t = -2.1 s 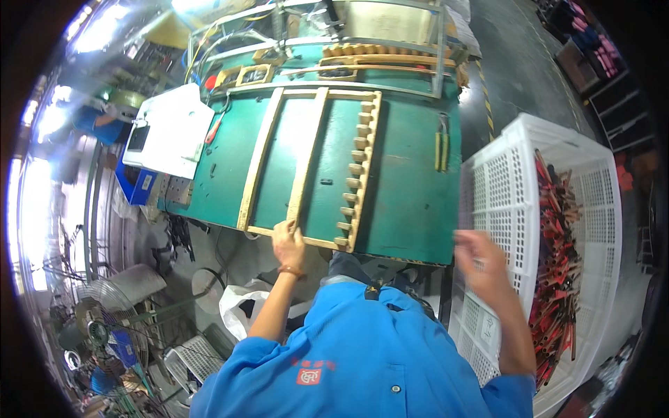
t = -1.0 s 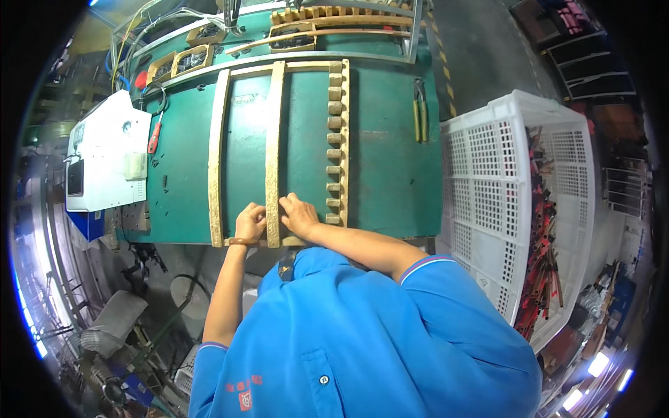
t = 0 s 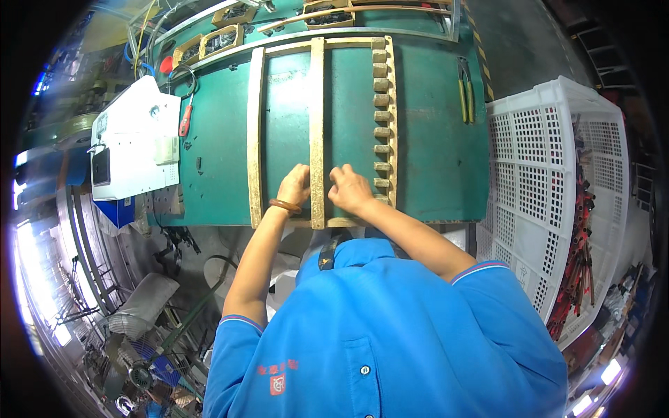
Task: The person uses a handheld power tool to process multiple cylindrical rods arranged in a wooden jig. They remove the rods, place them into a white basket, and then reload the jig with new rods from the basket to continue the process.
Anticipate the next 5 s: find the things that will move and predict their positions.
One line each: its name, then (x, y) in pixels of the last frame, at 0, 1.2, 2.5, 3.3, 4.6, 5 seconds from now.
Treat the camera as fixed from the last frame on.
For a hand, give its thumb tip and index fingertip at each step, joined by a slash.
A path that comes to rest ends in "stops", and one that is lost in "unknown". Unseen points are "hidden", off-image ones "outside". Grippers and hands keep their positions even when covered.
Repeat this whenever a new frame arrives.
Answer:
left hand: (315, 183)/(312, 173) (330, 174)/(327, 169) (202, 183)/(197, 180) (228, 175)/(218, 163) (387, 322)/(387, 320) (372, 339)/(372, 337)
right hand: (337, 187)/(335, 177) (352, 164)/(356, 162) (309, 100)/(315, 98) (292, 97)/(293, 86) (321, 305)/(320, 308) (323, 350)/(321, 349)

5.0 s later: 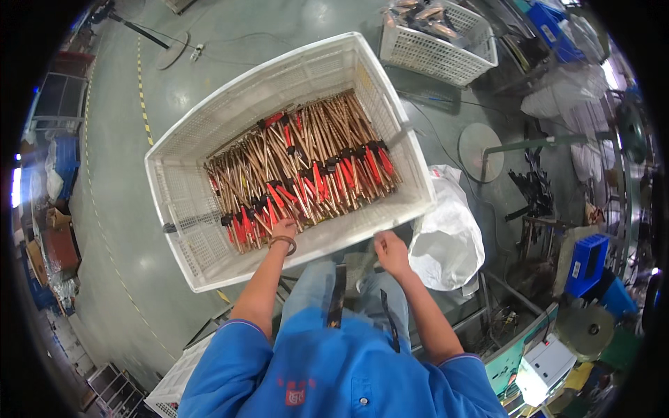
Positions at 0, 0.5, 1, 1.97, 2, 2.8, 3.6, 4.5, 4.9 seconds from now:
bundle of copper-coloured rods with red brackets: hidden (352, 152) (348, 160) (286, 163) (281, 157) (444, 370) (435, 412) (448, 412) (445, 414)
left hand: (293, 225)/(293, 222) (339, 170)/(333, 174) (343, 145)/(322, 150) (281, 172)/(287, 165) (273, 174)/(280, 165) (435, 376)/(438, 364) (442, 416)/(437, 415) (465, 410)/(461, 405) outside
right hand: (376, 242)/(377, 236) (366, 146)/(382, 134) (343, 164)/(358, 154) (292, 170)/(301, 152) (285, 169)/(296, 149) (425, 405)/(444, 383) outside/(438, 416) outside outside

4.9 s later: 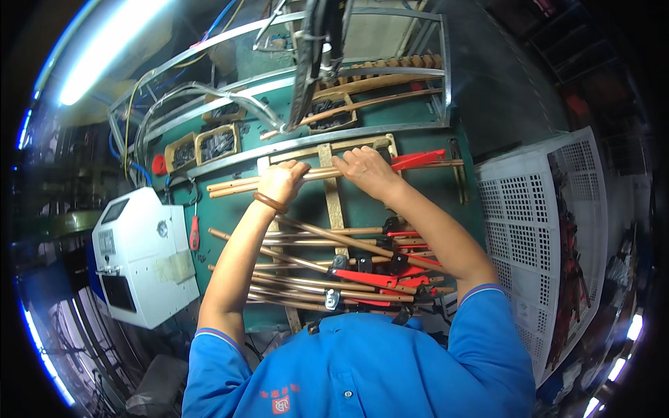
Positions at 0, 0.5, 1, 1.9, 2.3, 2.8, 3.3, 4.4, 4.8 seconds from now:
copper-coloured rod with red bracket: (334, 172) (347, 166) (348, 147) (347, 155) stops
copper-coloured rod with red bracket: (334, 169) (350, 154) (351, 137) (360, 172) (354, 175) (350, 173) stops
copper-coloured rod with red bracket: hidden hidden hidden hidden hidden (350, 230) (349, 235) (352, 184) (350, 184)
left hand: (304, 178)/(307, 169) (324, 175)/(322, 167) (324, 157)/(323, 149) (329, 198)/(325, 179) (336, 185)/(332, 175) (336, 182)/(339, 163) (307, 244)/(306, 236) (316, 202)/(317, 189) (309, 245)/(308, 238)
right hand: (348, 168)/(344, 163) (414, 168)/(418, 141) (408, 141)/(406, 131) (407, 170)/(406, 142) (400, 171)/(397, 155) (397, 178)/(396, 158) (412, 235)/(409, 224) (415, 179)/(415, 172) (406, 235)/(407, 230)

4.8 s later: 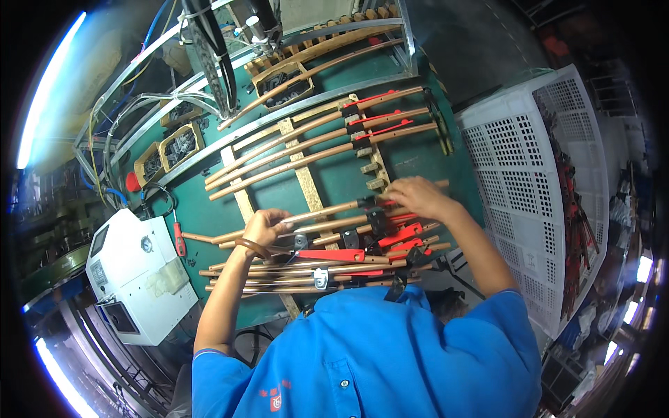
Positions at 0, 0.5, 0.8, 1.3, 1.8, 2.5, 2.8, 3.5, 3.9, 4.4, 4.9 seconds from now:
copper-coloured rod with red bracket: (329, 211) (331, 166) (329, 171) stops
copper-coloured rod with red bracket: (330, 224) (330, 224) (330, 224) (329, 220) (338, 188) (330, 194) stops
copper-coloured rod with red bracket: (303, 253) (303, 253) (303, 253) (303, 253) (303, 253) (303, 253) (305, 241) (340, 209) stops
copper-coloured rod with red bracket: hidden hidden hidden hidden hidden hidden hidden (327, 239) (331, 238) (345, 222) (344, 218)
left hand: (290, 226)/(289, 219) (292, 181)/(288, 180) (294, 190)/(290, 187) (280, 233)/(280, 225) (288, 213)/(288, 201) (265, 231)/(262, 221) (271, 246)/(271, 238) (306, 231)/(304, 227) (284, 253)/(286, 247) (317, 241)/(316, 236) (301, 287)/(295, 271)
right hand: (389, 198)/(390, 192) (399, 150)/(398, 141) (394, 150)/(387, 142) (394, 212)/(388, 193) (396, 166)/(390, 156) (370, 233)/(370, 201) (389, 232)/(381, 214) (414, 193)/(415, 181) (395, 223)/(384, 213) (419, 198)/(416, 191) (406, 247)/(408, 231)

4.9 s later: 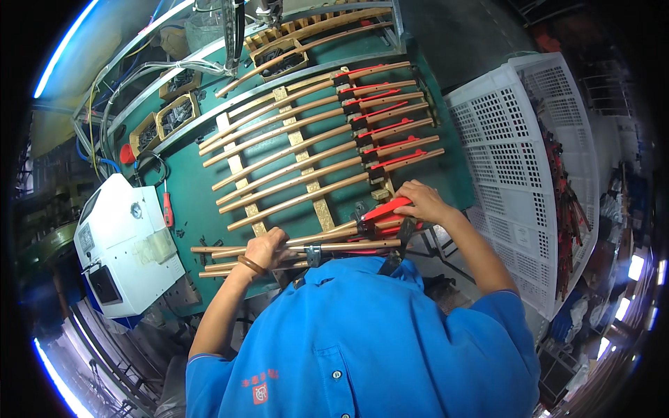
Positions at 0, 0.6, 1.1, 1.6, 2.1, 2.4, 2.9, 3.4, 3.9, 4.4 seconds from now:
copper-coloured rod with red bracket: (329, 233) (334, 213) (337, 196) stops
copper-coloured rod with red bracket: hidden hidden (328, 240) (352, 228) (350, 215) (345, 211) stops
pair of copper-coloured rods with red brackets: hidden hidden (307, 252) (316, 240) (306, 226) (307, 229) (302, 251) (303, 244) (300, 249) (295, 269)
left hand: (290, 254)/(285, 238) (295, 246)/(294, 230) (302, 254)/(305, 242) (308, 243)/(320, 230) (307, 234)/(306, 222) (304, 227)/(302, 221) (281, 260)/(282, 251) (290, 255)/(292, 247) (292, 251)/(293, 244) (285, 275)/(286, 264)
right hand: (396, 214)/(399, 198) (416, 184)/(415, 178) (401, 198)/(407, 184) (408, 210)/(406, 187) (401, 205)/(398, 196) (404, 195)/(399, 187) (448, 251)/(440, 242) (418, 211)/(420, 204) (414, 228)/(412, 216) (402, 240)/(397, 232)

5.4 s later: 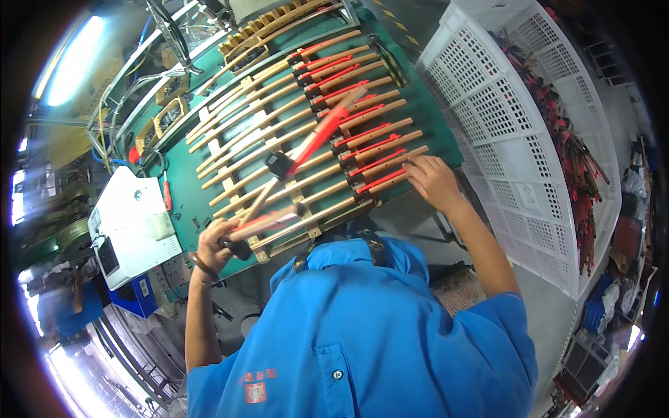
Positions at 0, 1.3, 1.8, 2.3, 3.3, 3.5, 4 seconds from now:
pair of copper-coloured rods with red brackets: (267, 199) (418, 372) hidden hidden hidden hidden hidden
left hand: (238, 246)/(237, 224) (432, 348)/(447, 359) (355, 266)/(360, 251) (256, 122)/(239, 110) (255, 123)/(246, 105) (235, 125)/(222, 111) (177, 120)/(172, 120)
right hand: (412, 177)/(407, 166) (409, 372)/(409, 368) (438, 347)/(439, 348) (346, 173)/(344, 146) (282, 60)/(276, 50) (253, 58)/(249, 54) (177, 108)/(176, 107)

